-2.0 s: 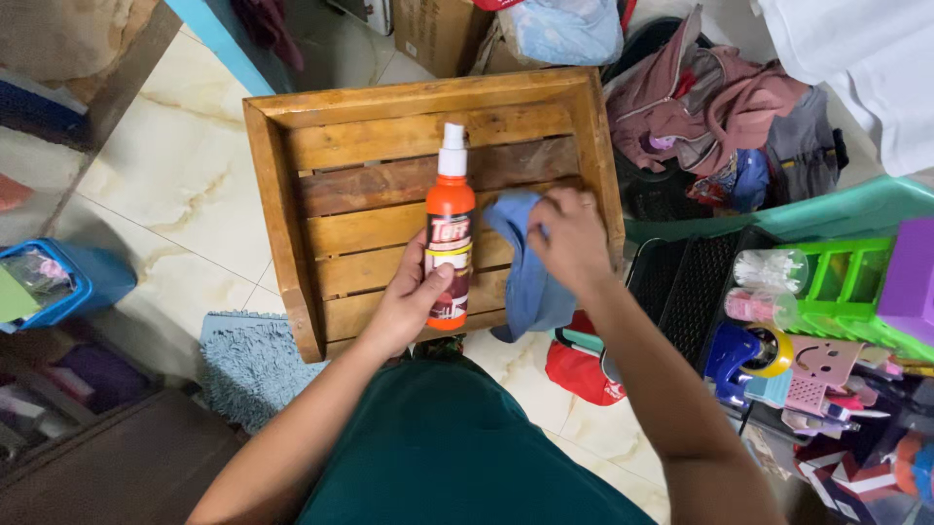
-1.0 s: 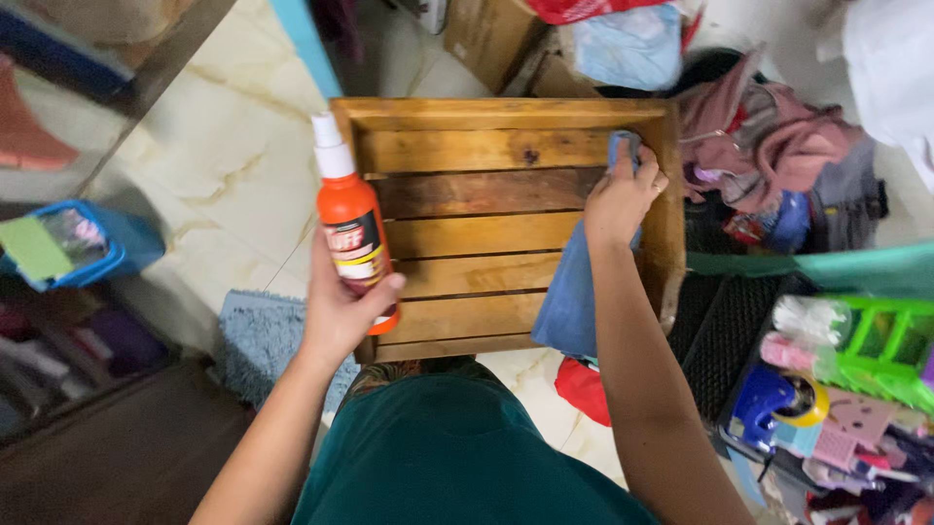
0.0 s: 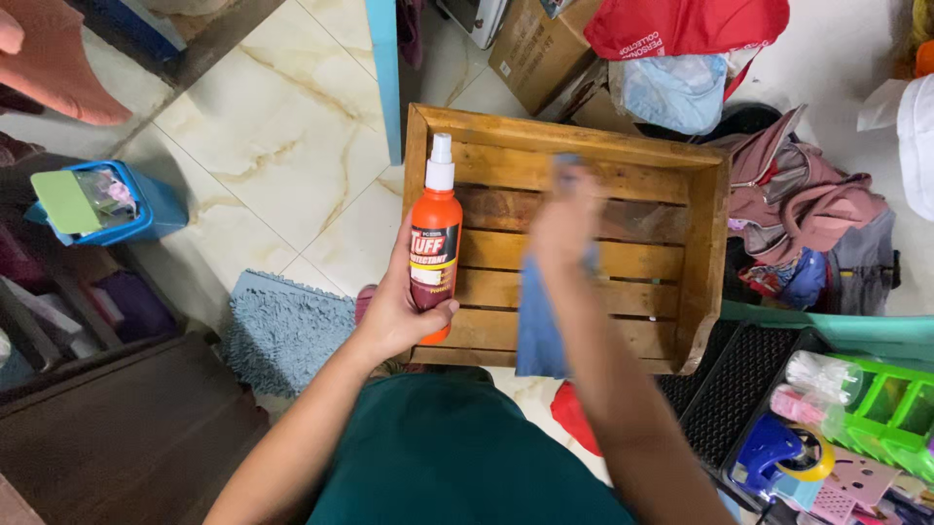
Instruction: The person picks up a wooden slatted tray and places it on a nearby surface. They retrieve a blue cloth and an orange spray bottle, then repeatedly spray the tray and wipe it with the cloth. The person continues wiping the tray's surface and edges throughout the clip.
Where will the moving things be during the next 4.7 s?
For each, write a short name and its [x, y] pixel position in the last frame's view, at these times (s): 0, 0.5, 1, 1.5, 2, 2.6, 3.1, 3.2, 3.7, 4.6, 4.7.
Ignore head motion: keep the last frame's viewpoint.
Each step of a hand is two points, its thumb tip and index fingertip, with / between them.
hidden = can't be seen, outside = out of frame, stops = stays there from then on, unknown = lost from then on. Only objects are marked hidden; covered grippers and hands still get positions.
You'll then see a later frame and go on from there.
orange spray bottle: [435, 248] [421, 246] [441, 250] [424, 244] [434, 243] [446, 245] [419, 254] [417, 253] [417, 251] [375, 254] [374, 258]
blue cloth: [543, 299] [562, 289] [491, 313] [540, 316] [512, 331] [480, 336] [472, 283] [482, 274] [476, 279] [483, 269] [486, 275]
left hand: [452, 308]/[412, 212] [442, 304]/[402, 214] [457, 309]/[421, 212] [446, 304]/[406, 211] [454, 301]/[417, 209] [467, 301]/[421, 209] [445, 302]/[390, 218] [444, 301]/[390, 217] [444, 304]/[392, 218] [408, 303]/[350, 225] [407, 300]/[347, 223]
right hand: [544, 192]/[550, 165] [608, 215]/[608, 173] [457, 201]/[453, 172] [564, 247]/[559, 208] [522, 278]/[513, 251] [470, 262]/[469, 242] [459, 167]/[441, 123] [490, 157]/[496, 129] [469, 162]/[455, 123] [447, 217]/[415, 175] [447, 234]/[411, 201]

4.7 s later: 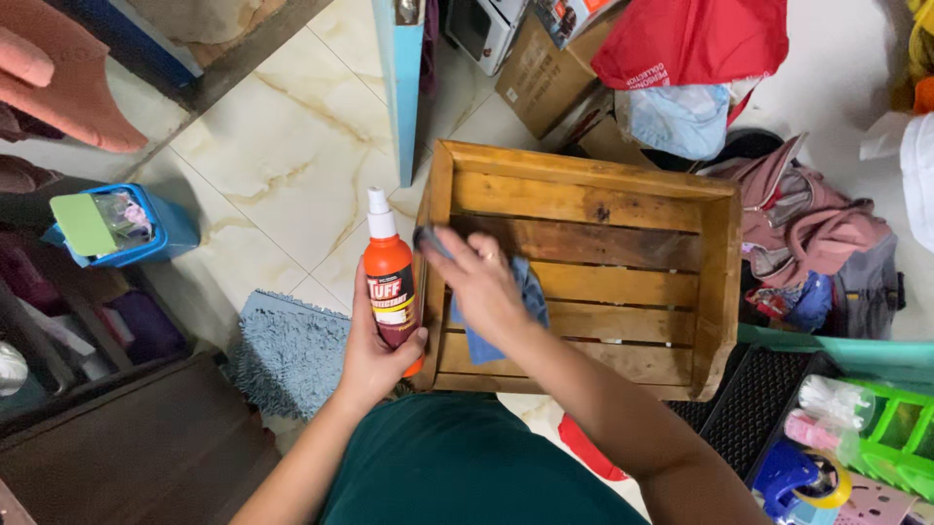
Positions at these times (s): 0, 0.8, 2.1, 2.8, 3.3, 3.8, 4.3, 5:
orange spray bottle: [390, 289] [374, 277] [391, 270] [403, 268] [433, 266] [490, 273] [474, 291] [388, 293]
blue cloth: [499, 303] [490, 307] [501, 373] [565, 356] [624, 368] [548, 370] [608, 336] [557, 310]
left hand: [422, 330]/[364, 254] [401, 326]/[346, 250] [414, 318]/[371, 234] [427, 322]/[387, 232] [451, 323]/[420, 229] [500, 333]/[479, 239] [487, 349]/[464, 260] [414, 334]/[377, 257]
right hand: [460, 262]/[425, 231] [469, 223]/[427, 193] [508, 321]/[491, 283] [591, 277]/[607, 244] [637, 333]/[641, 296] [532, 328]/[533, 301] [555, 253]/[544, 212] [491, 225]/[473, 191]

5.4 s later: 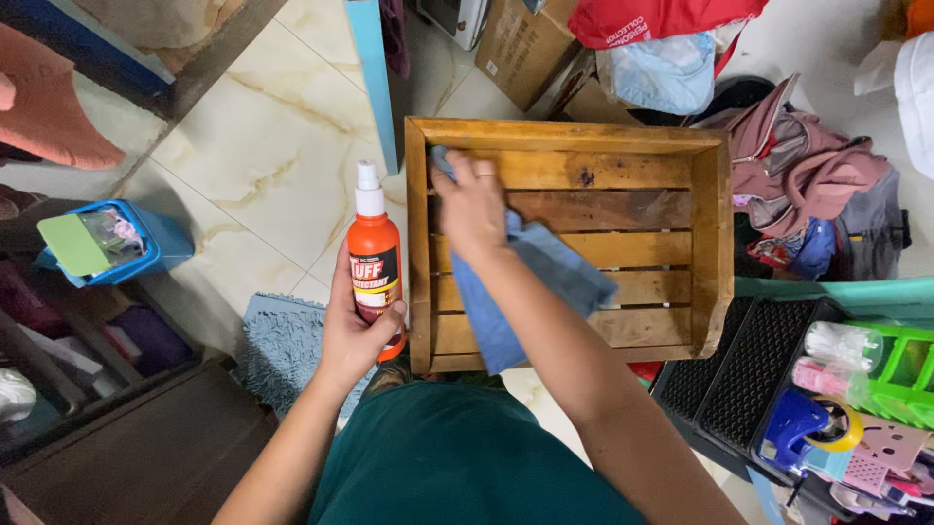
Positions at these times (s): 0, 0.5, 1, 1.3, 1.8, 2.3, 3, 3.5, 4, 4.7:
orange spray bottle: [375, 268] [386, 258] [385, 252] [376, 248] [368, 244] [380, 241] [465, 242] [484, 249] [483, 255] [503, 263]
blue cloth: [533, 280] [531, 283] [520, 288] [519, 302] [510, 303] [544, 278] [593, 277] [561, 287] [560, 280] [586, 276]
left hand: [398, 304]/[355, 231] [410, 296]/[367, 221] [409, 291]/[368, 215] [403, 286]/[359, 212] [397, 281]/[352, 210] [406, 286]/[367, 211] [483, 287]/[458, 208] [501, 293]/[478, 216] [502, 298]/[476, 225] [515, 310]/[494, 229]
right hand: [460, 198]/[438, 167] [454, 203]/[437, 174] [447, 208]/[432, 174] [491, 208]/[483, 165] [486, 204]/[469, 168] [584, 194]/[574, 152] [649, 190]/[654, 150] [566, 188]/[553, 157] [587, 185]/[586, 149] [633, 189]/[622, 153]

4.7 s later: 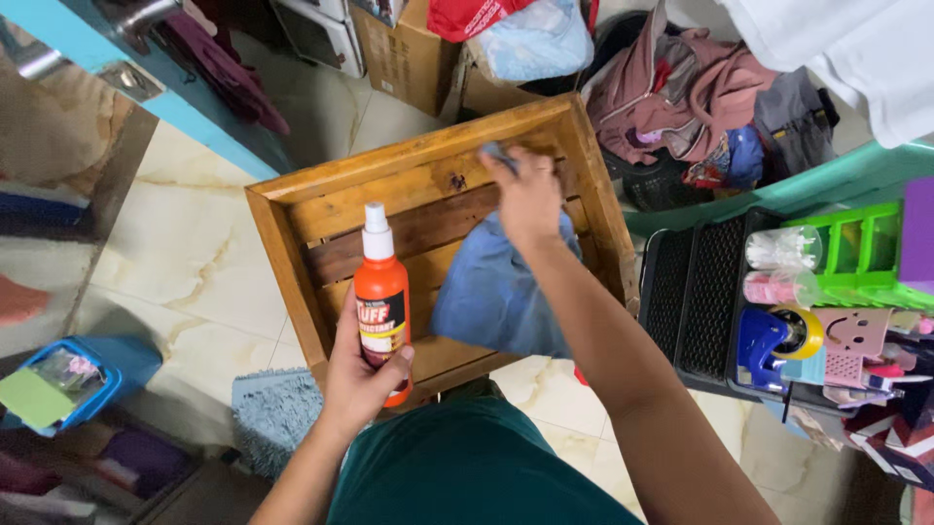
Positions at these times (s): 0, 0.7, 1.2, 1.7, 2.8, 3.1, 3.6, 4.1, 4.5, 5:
orange spray bottle: [382, 311] [349, 313] [312, 322] [293, 324] [276, 341] [273, 347] [210, 355] [211, 340] [219, 330] [234, 316]
blue cloth: [496, 284] [497, 315] [481, 269] [477, 258] [471, 271] [423, 285] [432, 291] [441, 311] [444, 318] [444, 333]
left hand: [409, 351]/[362, 281] [381, 349]/[333, 284] [351, 349]/[311, 301] [335, 353]/[292, 305] [319, 370]/[270, 318] [312, 373]/[264, 323] [243, 372]/[207, 334] [240, 356]/[196, 318] [248, 349]/[204, 307] [260, 344]/[220, 293]
right hand: [512, 188]/[487, 158] [488, 241]/[473, 212] [450, 146]/[450, 122] [481, 146]/[468, 126] [469, 177]/[448, 135] [332, 227]/[285, 196] [350, 328]/[293, 338] [363, 373]/[311, 379] [371, 378]/[322, 381] [349, 431]/[311, 411]

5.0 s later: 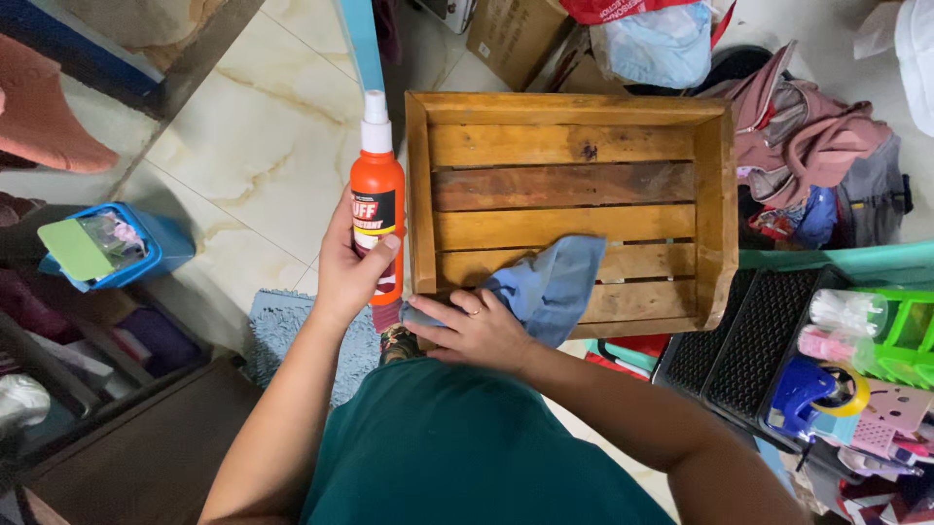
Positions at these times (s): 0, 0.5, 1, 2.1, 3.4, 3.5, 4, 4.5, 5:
orange spray bottle: [378, 204] [319, 235] [332, 265] [449, 287] [484, 302] [488, 306] [518, 314] [534, 286] [439, 307]
blue cloth: [550, 289] [547, 257] [538, 252] [604, 273] [604, 273] [604, 273] [604, 273] [604, 273] [611, 269]
wooden slatted tray: [569, 219] [582, 192] [568, 176] stops
left hand: [393, 239]/[372, 177] [346, 257]/[321, 218] [345, 274]/[338, 247] [467, 296]/[409, 223] [326, 254]/[345, 241] [326, 254]/[345, 241] [350, 254]/[362, 235] [481, 321]/[472, 278] [453, 333]/[432, 271]
right hand: [431, 352]/[409, 320] [424, 296]/[403, 254] [444, 278]/[397, 268] [458, 299]/[495, 219] [468, 250]/[471, 213] [478, 255]/[483, 218] [510, 266]/[518, 227] [533, 231]/[553, 190] [531, 265]/[522, 229]

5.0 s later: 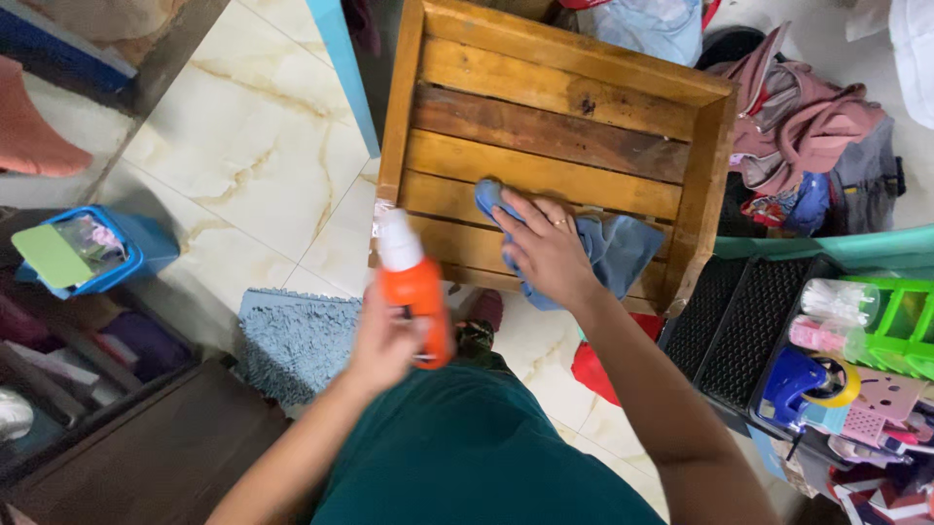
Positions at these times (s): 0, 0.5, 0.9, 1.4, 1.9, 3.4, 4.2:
orange spray bottle: [413, 295] [226, 272] [236, 271] [275, 249] [277, 254] [294, 255] [327, 248]
blue cloth: [591, 251] [559, 271] [453, 277] [487, 265] [443, 274] [398, 241] [481, 247]
left hand: [428, 320]/[405, 258] [231, 289]/[220, 249] [240, 281]/[233, 242] [278, 259]/[276, 227] [282, 254]/[278, 223] [304, 261]/[300, 229] [338, 256]/[335, 225]
right hand: [509, 249]/[497, 211] [493, 279]/[465, 255] [425, 278]/[408, 242] [456, 233]/[450, 203] [384, 273]/[354, 249] [400, 191]/[363, 174] [513, 198]/[523, 153]

